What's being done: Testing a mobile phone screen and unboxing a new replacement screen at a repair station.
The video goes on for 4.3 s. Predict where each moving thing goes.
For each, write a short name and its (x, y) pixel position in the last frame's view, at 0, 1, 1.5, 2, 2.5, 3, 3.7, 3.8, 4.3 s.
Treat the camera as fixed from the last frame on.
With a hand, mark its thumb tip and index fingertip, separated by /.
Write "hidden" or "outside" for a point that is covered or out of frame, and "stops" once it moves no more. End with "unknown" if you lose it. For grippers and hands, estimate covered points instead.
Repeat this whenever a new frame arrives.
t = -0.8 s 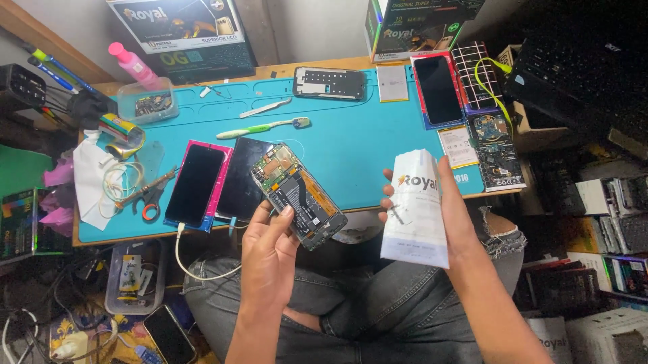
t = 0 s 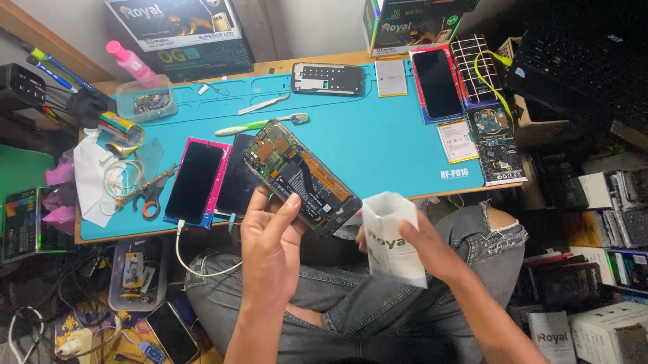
opened phone with exposed battery and circuit board: (302, 184) (341, 216) (350, 211) hidden hidden hidden hidden hidden hidden
white Royal packaging sleeve: (393, 241) (384, 275) (379, 272) (392, 262) (418, 228) outside outside outside (626, 260)
left hand: (296, 198)/(288, 174) (302, 194)/(315, 188) (320, 203)/(329, 190) (361, 224)/(359, 223) (363, 180)/(362, 172) (363, 151)/(359, 148) (360, 155)/(356, 153) (359, 156)/(356, 153) (357, 154)/(345, 155)
right hand: (395, 221)/(356, 220) (376, 214)/(330, 259) (380, 205)/(327, 246) (390, 198)/(342, 234) (421, 217)/(407, 211) outside outside outside outside

